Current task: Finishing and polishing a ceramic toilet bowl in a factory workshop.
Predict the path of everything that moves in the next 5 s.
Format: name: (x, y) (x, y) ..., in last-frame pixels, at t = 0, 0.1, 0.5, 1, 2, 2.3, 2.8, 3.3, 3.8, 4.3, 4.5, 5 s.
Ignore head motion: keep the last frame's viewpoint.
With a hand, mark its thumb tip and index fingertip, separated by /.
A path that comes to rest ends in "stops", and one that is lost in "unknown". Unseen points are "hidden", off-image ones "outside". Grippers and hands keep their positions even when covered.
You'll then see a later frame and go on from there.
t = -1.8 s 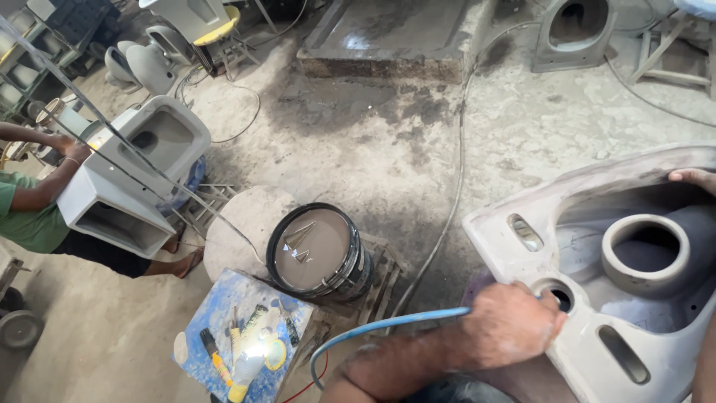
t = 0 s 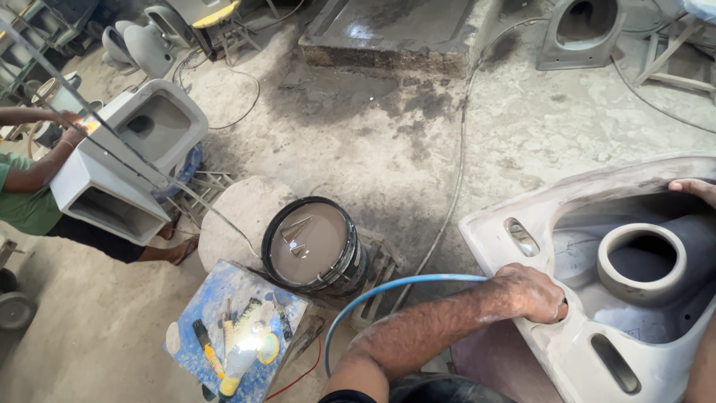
grey ceramic toilet bowl: hidden (619, 274) (616, 272) (608, 279) (611, 277) (607, 274) (600, 275) (602, 281) (604, 280) (620, 284) (616, 282) (613, 283)
blue air hose: (397, 282) (395, 278) (403, 309) (399, 304) (400, 323) (409, 306) (427, 293) (445, 289) (414, 341) (369, 389) (448, 332) (395, 332)
left hand: (561, 310)/(551, 306) (559, 309)/(549, 305) (555, 317)/(545, 318) (554, 319)/(539, 314) (565, 333)/(540, 321) (568, 280)/(542, 281) (600, 277)/(565, 281) (590, 264)/(560, 264) (518, 316)/(518, 297) (456, 377)/(460, 369) (432, 327)/(433, 321) (519, 310)/(512, 298)

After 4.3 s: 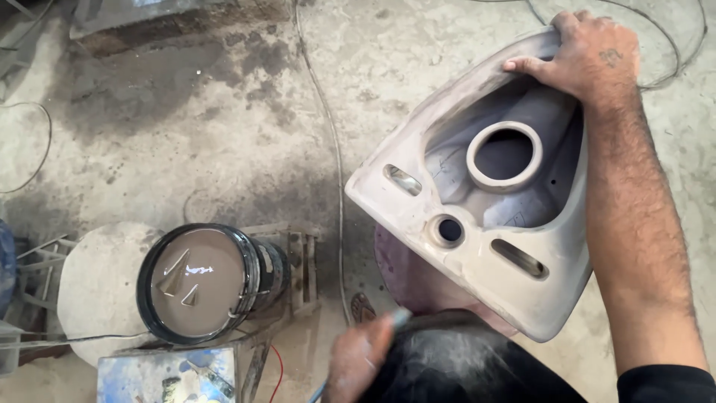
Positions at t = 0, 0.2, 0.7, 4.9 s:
grey ceramic toilet bowl: (492, 179) (489, 178) (487, 181) (515, 192)
blue air hose: (320, 392) (370, 297) (311, 338) hidden
inspection lamp with yellow taped handle: (179, 393) (179, 393) (179, 393) (473, 221)
left hand: (393, 333)/(396, 320) (352, 304)/(355, 293) (415, 255)/(408, 243) (435, 253)/(448, 216)
right hand: (508, 73)/(564, 26) (508, 73)/(565, 29) (501, 70)/(562, 28) (524, 115)/(577, 77)

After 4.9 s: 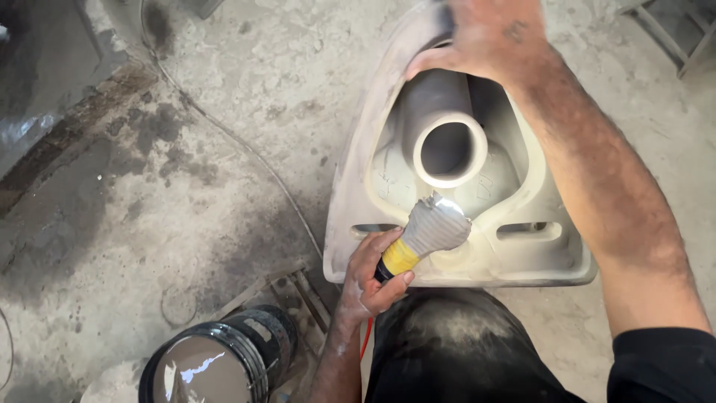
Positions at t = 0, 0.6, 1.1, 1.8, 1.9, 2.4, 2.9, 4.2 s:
grey ceramic toilet bowl: (453, 162) (436, 173) (443, 179) (446, 183) (446, 185) (448, 184) (438, 186) (445, 187)
inspection lamp with yellow taped handle: (423, 236) (409, 246) (404, 239) (397, 236) (398, 235) (395, 240) (395, 247) (402, 293)
left hand: (407, 276)/(399, 231) (387, 279)/(384, 235) (391, 274)/(384, 229) (381, 273)/(375, 228) (381, 273)/(375, 227) (373, 271)/(372, 230) (370, 274)/(368, 237) (402, 331)/(384, 301)
right hand: (416, 82)/(447, 13) (545, 191)/(556, 185) (566, 194)/(574, 192) (573, 213)/(576, 218) (574, 213)/(577, 220) (573, 218)/(575, 227) (543, 206)/(554, 195) (517, 230)/(553, 191)

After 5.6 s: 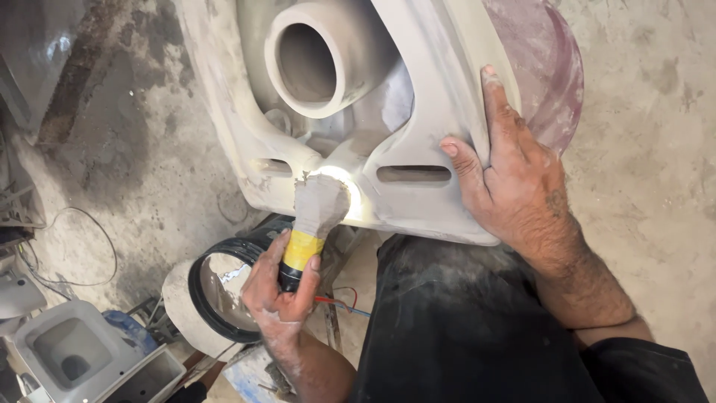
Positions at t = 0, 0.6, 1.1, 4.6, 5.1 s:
grey ceramic toilet bowl: (347, 101) (352, 73) (349, 72) (349, 74) (334, 88)
right hand: (445, 143)/(496, 71) (454, 149)/(500, 72) (447, 147)/(491, 70) (480, 94)/(494, 62) (457, 100)/(478, 50)

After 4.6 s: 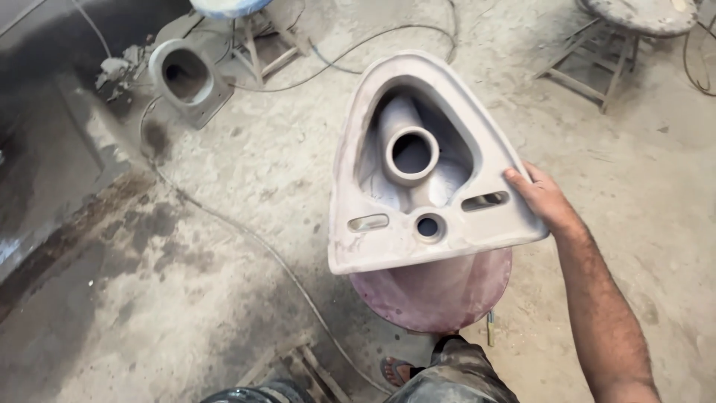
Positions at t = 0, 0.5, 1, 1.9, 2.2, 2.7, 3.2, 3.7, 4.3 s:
grey ceramic toilet bowl: (420, 174) (416, 176) (415, 175) (420, 198) (417, 191) (414, 181) (418, 173) (404, 173) (405, 173)
yellow-brown sponge: hidden hidden (329, 281) (378, 96) (344, 150) (335, 265) (270, 311) (345, 210) (477, 196)
right hand: (508, 171)/(503, 165) (496, 174)/(495, 158) (525, 157)/(485, 163) (521, 190)/(497, 179) (510, 186)/(495, 178) (519, 181)/(502, 178) (521, 180)/(503, 180) (512, 188)/(491, 183) (532, 176)/(491, 179)

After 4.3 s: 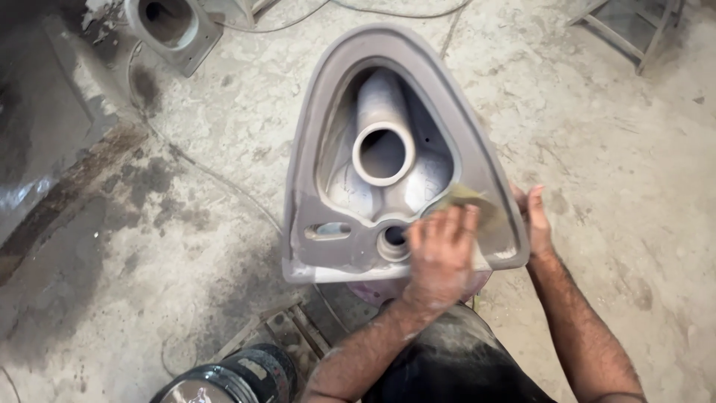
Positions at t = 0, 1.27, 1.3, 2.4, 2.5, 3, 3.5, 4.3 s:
grey ceramic toilet bowl: (394, 166) (405, 166) (404, 166) (398, 162) (398, 165) (390, 173) (399, 173) (395, 186)
yellow-brown sponge: (468, 213) (267, 273) (278, 264) (279, 252) (348, 248) (375, 245) (374, 237) (317, 301)
left hand: (466, 238)/(468, 208) (289, 290)/(254, 272) (297, 280)/(265, 262) (290, 272)/(264, 245) (349, 258)/(331, 225) (385, 270)/(387, 259) (389, 246)/(383, 247) (302, 313)/(298, 275)
right hand: (539, 188)/(493, 180) (518, 195)/(511, 177) (517, 197)/(511, 177) (505, 199)/(508, 174) (505, 201)/(510, 176) (490, 216)/(505, 190) (488, 235)/(506, 210) (491, 228)/(502, 208)

